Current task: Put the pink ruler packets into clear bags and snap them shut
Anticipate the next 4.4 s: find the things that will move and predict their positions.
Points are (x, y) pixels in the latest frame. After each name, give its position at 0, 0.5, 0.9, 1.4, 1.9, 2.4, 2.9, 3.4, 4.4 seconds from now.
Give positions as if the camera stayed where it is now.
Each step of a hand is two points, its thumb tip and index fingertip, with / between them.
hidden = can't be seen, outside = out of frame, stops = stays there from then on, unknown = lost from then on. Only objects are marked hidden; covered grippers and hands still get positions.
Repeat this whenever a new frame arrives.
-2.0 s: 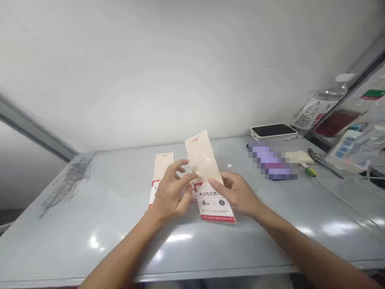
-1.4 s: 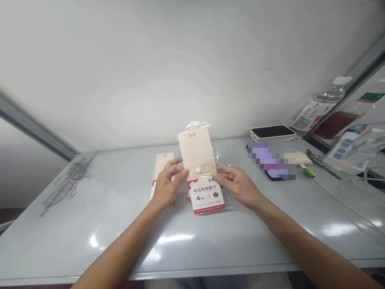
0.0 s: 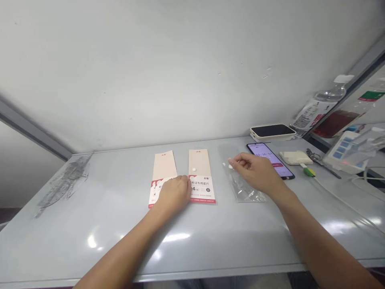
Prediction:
pink ruler packet: (200, 175) (210, 165) (207, 183) (206, 193) (206, 196) (203, 194) (208, 175) (193, 168) (164, 177)
clear plastic snap bag: (201, 174) (211, 164) (208, 182) (206, 191) (206, 195) (203, 192) (208, 173) (217, 167) (239, 170)
left hand: (190, 181)/(185, 192) (188, 178)/(188, 186) (197, 187)/(196, 184) (198, 191)/(195, 198) (197, 193)/(197, 199) (192, 191)/(191, 196) (187, 177)/(185, 168) (179, 165)/(180, 174) (199, 192)/(187, 203)
right hand: (231, 162)/(234, 168) (216, 171)/(209, 167) (208, 187)/(210, 196) (210, 198)/(213, 205) (211, 200)/(217, 207) (207, 198)/(215, 207) (210, 178)/(205, 177) (216, 170)/(214, 166) (208, 190)/(214, 199)

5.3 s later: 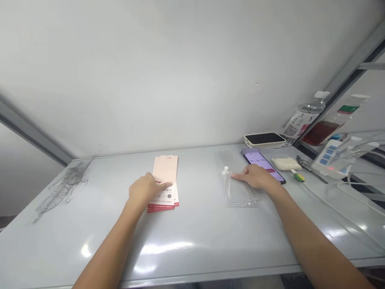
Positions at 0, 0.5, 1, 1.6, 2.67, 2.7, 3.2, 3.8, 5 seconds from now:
pink ruler packet: (165, 181) (164, 175) (190, 185) (189, 182) (179, 170) (179, 171) (183, 171) (185, 176) (200, 185)
clear plastic snap bag: (238, 179) (242, 170) (223, 173) (217, 181) (211, 174) (212, 173) (213, 170) (214, 172) (207, 187)
left hand: (170, 183)/(156, 186) (168, 173)/(163, 180) (190, 182)/(186, 189) (188, 179)/(190, 175) (177, 173)/(177, 169) (177, 173)/(177, 168) (182, 172)/(183, 166) (183, 177)/(165, 158) (187, 179)/(184, 163)
right hand: (231, 175)/(247, 181) (241, 159)/(245, 165) (222, 175)/(231, 181) (225, 167)/(225, 173) (219, 168)/(208, 163) (220, 168)/(208, 163) (222, 167)/(208, 159) (222, 172)/(208, 159) (205, 185)/(196, 184)

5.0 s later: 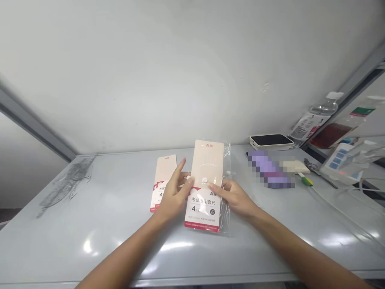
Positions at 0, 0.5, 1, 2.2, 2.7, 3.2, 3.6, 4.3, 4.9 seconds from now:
pink ruler packet: (206, 185) (211, 189) (212, 189) (208, 206) (213, 214) (213, 210) (203, 191) (200, 188) (200, 188)
clear plastic snap bag: (212, 188) (212, 188) (213, 188) (208, 204) (213, 212) (213, 209) (203, 190) (201, 187) (201, 187)
left hand: (191, 179)/(189, 162) (201, 189)/(193, 194) (203, 191)/(197, 198) (209, 210)/(198, 216) (210, 219)/(205, 217) (209, 212)/(193, 227) (198, 187)/(190, 203) (173, 183)/(156, 185) (170, 184)/(155, 189)
right hand: (210, 186)/(200, 184) (207, 191)/(201, 188) (208, 188)/(203, 188) (206, 212)/(196, 207) (208, 214)/(196, 208) (209, 216)/(195, 203) (208, 197)/(201, 194) (229, 171)/(233, 170) (236, 176)/(249, 180)

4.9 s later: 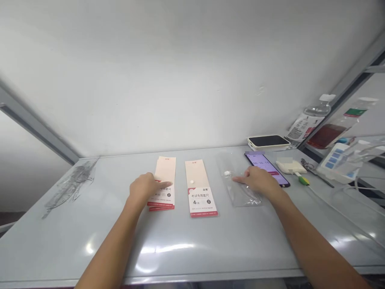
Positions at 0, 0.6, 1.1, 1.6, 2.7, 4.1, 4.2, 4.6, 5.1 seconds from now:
pink ruler packet: (164, 182) (165, 170) (196, 191) (196, 186) (191, 187) (185, 176) (186, 176) (193, 181) (201, 183)
clear plastic snap bag: (238, 179) (237, 174) (231, 177) (229, 177) (230, 178) (217, 187) (217, 187) (221, 183) (216, 186)
left hand: (170, 185)/(156, 190) (168, 167)/(165, 171) (194, 181)/(189, 198) (192, 178)/(195, 179) (189, 175)/(189, 180) (179, 173)/(179, 172) (180, 174)/(180, 171) (188, 178)/(187, 167) (192, 178)/(199, 191)
right hand: (234, 177)/(248, 180) (237, 166)/(247, 173) (227, 173)/(237, 182) (230, 174)/(238, 184) (233, 182)/(246, 188) (221, 181)/(202, 168) (220, 182)/(203, 165) (223, 181)/(207, 162) (222, 171)/(206, 168)

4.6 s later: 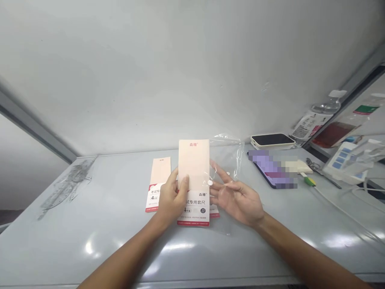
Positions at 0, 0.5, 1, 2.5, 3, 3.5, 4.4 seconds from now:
pink ruler packet: (194, 181) (202, 185) (205, 187) (211, 196) (210, 201) (202, 190) (216, 212)
clear plastic snap bag: (224, 184) (218, 188) (213, 188) (212, 195) (211, 200) (203, 189) (217, 212)
left hand: (189, 179)/(187, 167) (193, 179)/(200, 192) (203, 193)/(200, 192) (203, 192)/(195, 188) (205, 197)/(203, 205) (195, 182)/(191, 184) (167, 181)/(153, 184)
right hand: (226, 183)/(209, 162) (225, 171)/(208, 169) (216, 178)/(206, 173) (213, 190)/(205, 189) (212, 197)/(204, 197) (209, 187)/(205, 184) (230, 184)/(246, 184)

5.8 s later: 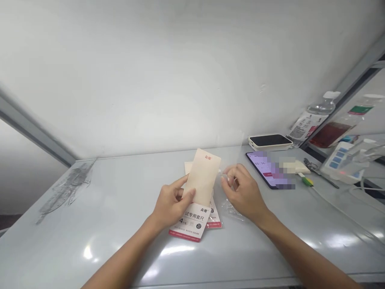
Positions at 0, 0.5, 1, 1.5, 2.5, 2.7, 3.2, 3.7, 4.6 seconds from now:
pink ruler packet: (197, 194) (198, 190) (196, 190) (188, 184) (171, 170) (174, 171) (169, 168) (190, 181) (203, 185)
clear plastic snap bag: (235, 184) (235, 184) (231, 185) (227, 182) (219, 182) (219, 182) (220, 183) (224, 179) (220, 184)
left hand: (195, 191)/(194, 174) (192, 193)/(181, 163) (193, 189)/(182, 163) (186, 178)/(181, 166) (170, 172)/(161, 164) (173, 173)/(165, 166) (169, 172)/(161, 165) (185, 179)/(181, 166) (195, 186)/(203, 187)
right hand: (225, 179)/(235, 188) (226, 181)/(232, 184) (222, 185)/(230, 187) (230, 175)/(217, 164) (230, 176)/(217, 158) (228, 175)/(218, 157) (228, 175)/(218, 158) (228, 177)/(218, 157) (229, 171)/(216, 161)

